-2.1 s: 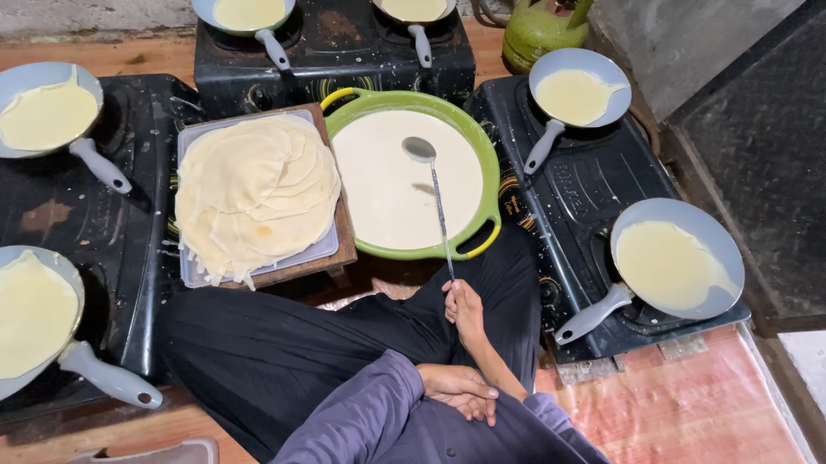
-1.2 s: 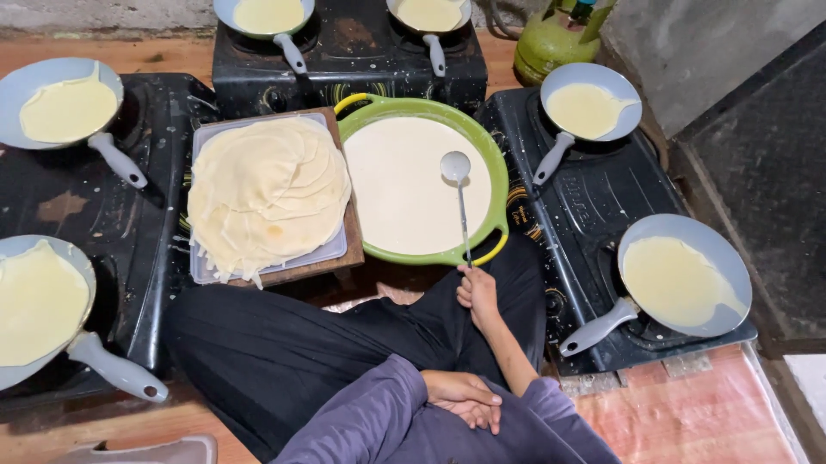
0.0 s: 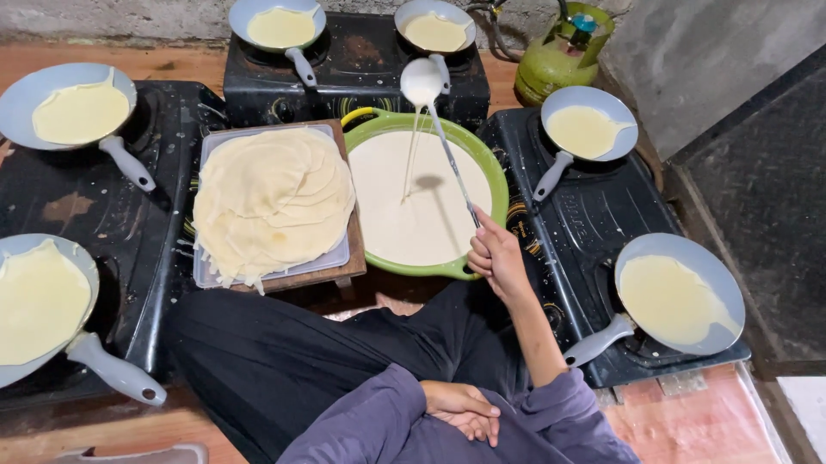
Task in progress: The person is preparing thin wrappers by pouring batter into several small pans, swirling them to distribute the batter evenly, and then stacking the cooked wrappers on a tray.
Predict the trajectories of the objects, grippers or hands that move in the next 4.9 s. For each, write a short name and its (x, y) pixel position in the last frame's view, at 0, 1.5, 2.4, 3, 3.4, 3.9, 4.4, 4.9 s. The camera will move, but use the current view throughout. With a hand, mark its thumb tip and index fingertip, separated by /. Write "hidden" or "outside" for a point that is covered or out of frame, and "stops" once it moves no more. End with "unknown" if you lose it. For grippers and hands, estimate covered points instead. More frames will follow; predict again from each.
metal ladle: (445, 144) (404, 162) (385, 172) (399, 235) (483, 240) (471, 166) (384, 160) (453, 154)
left hand: (495, 413)/(492, 432) (485, 417)/(474, 423) (493, 426)/(497, 439) (497, 426)/(497, 446) (498, 424)/(494, 443) (496, 423)/(493, 443) (482, 411)/(475, 423) (485, 419)/(482, 432)
right hand: (478, 233)/(468, 210) (418, 204)/(420, 191) (411, 218)/(407, 205) (470, 262)/(443, 245) (586, 263)/(545, 243) (546, 210)/(520, 178) (450, 174)/(422, 161) (504, 196)/(486, 171)

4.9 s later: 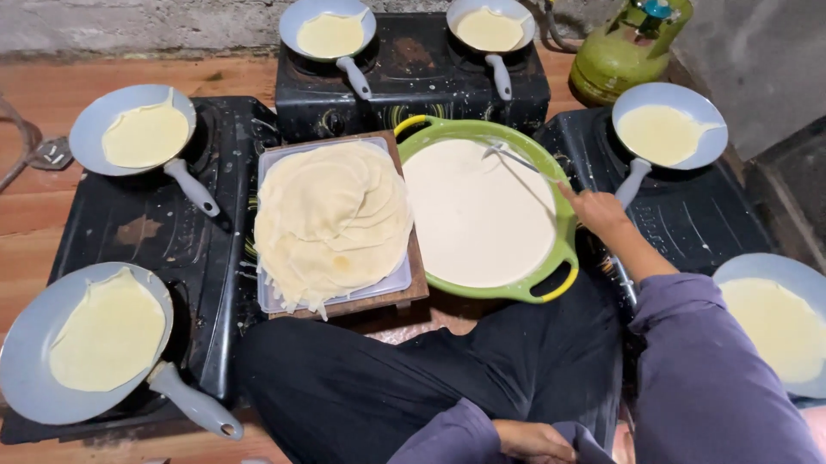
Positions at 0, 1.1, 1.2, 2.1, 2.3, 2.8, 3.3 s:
metal ladle: (524, 162) (509, 209) (516, 189) (487, 279) (477, 250) (493, 174) (490, 173)
left hand: (570, 455)/outside outside (582, 463)/outside outside stops
right hand: (582, 207)/(561, 180) (563, 250)/(546, 240) (560, 236)/(549, 222) (514, 285)/(494, 281) (522, 271)/(504, 265) (549, 236)/(528, 217) (547, 234)/(526, 214)

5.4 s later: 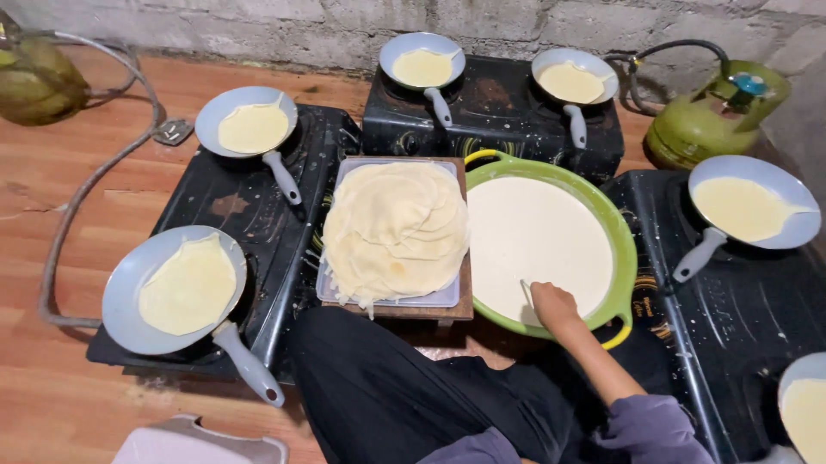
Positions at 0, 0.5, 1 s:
metal ladle: (525, 289) (489, 303) (447, 291)
right hand: (538, 299)/(536, 301) (479, 310)/(484, 309) (456, 300)/(445, 287)

